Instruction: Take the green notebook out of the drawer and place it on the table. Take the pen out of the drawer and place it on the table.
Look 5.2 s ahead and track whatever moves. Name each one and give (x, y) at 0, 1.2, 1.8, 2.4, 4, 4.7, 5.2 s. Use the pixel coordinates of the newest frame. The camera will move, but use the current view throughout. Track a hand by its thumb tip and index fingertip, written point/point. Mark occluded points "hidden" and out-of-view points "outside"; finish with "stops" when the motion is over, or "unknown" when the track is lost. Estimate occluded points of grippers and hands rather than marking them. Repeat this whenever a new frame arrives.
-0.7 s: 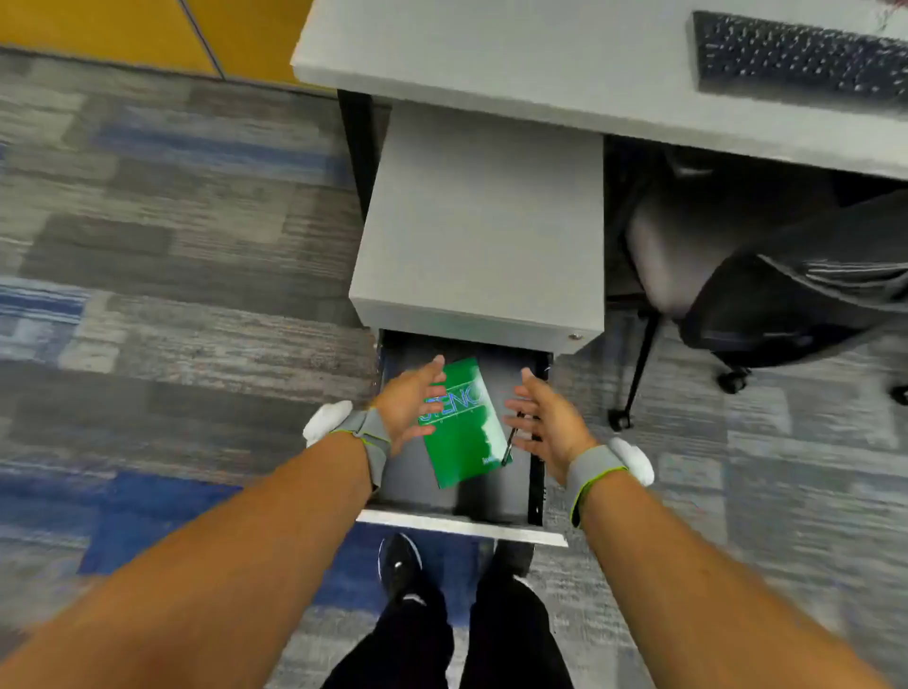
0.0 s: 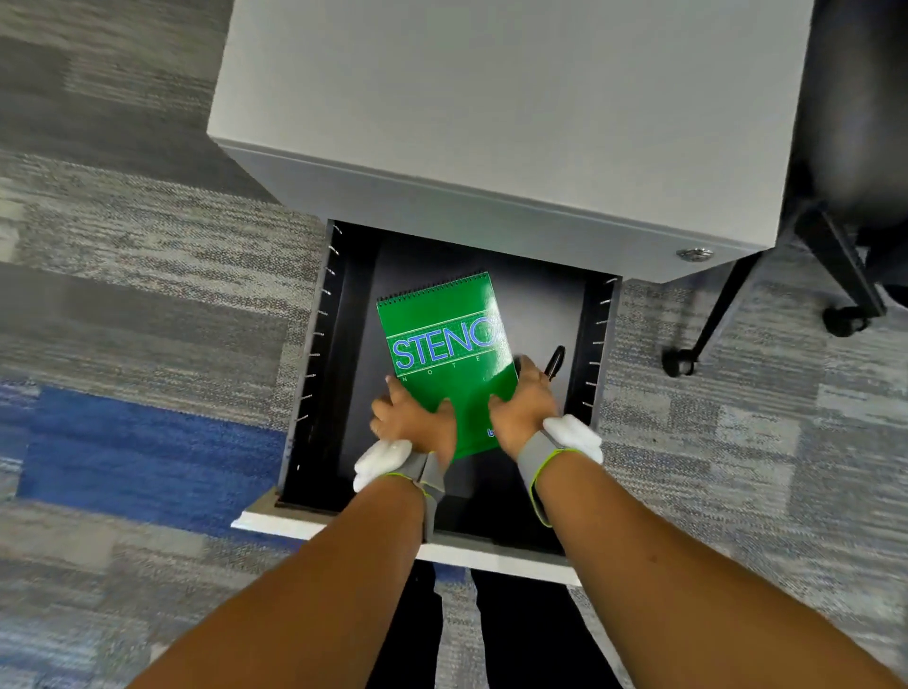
green steno notebook: (448, 364) (439, 356) outside hidden outside stops
black pen: (550, 372) (550, 372) (550, 372) (550, 372) (550, 372) (543, 392) (522, 376)
left hand: (447, 400)/(389, 378) (392, 365)/(360, 335) unknown
right hand: (494, 397)/(518, 357) (525, 408)/(528, 387) unknown

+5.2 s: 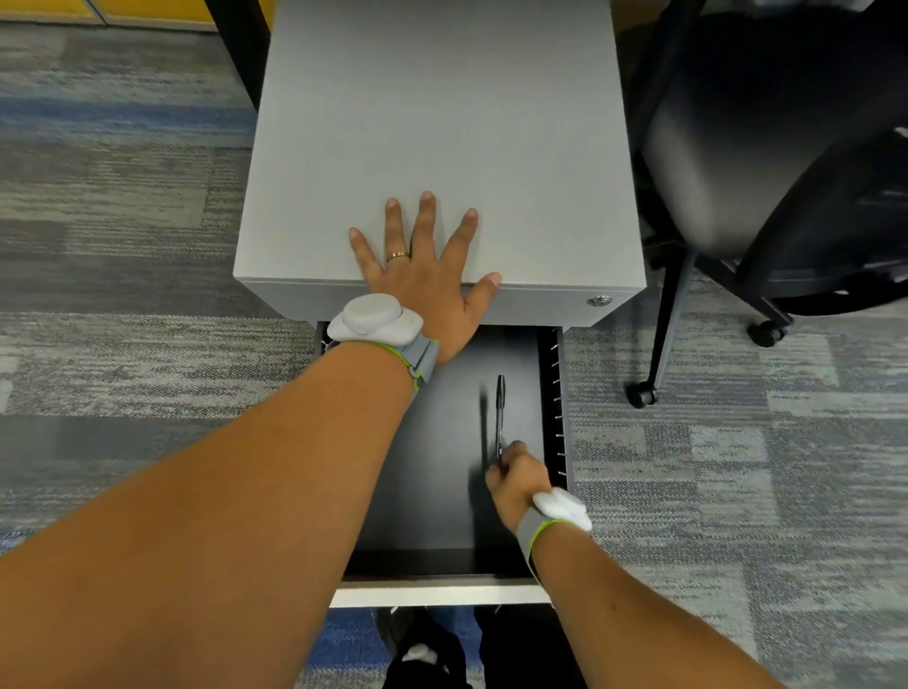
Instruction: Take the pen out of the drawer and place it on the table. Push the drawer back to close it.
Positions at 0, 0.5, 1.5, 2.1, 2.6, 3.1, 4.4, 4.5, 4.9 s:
black pen: (499, 419) (635, 127) outside outside outside outside hidden hidden hidden
file cabinet drawer with white front: (443, 462) (443, 462) (443, 462) (443, 462) (443, 462) (443, 462) (441, 410) (441, 388) (441, 337)
left hand: (492, 272)/(465, 211) (472, 255)/(471, 203) (473, 260)/(467, 168) (471, 258)/(465, 167) (479, 220)/(446, 156) unknown
right hand: (494, 467)/(498, 464) (583, 244)/(597, 234) outside outside outside unknown

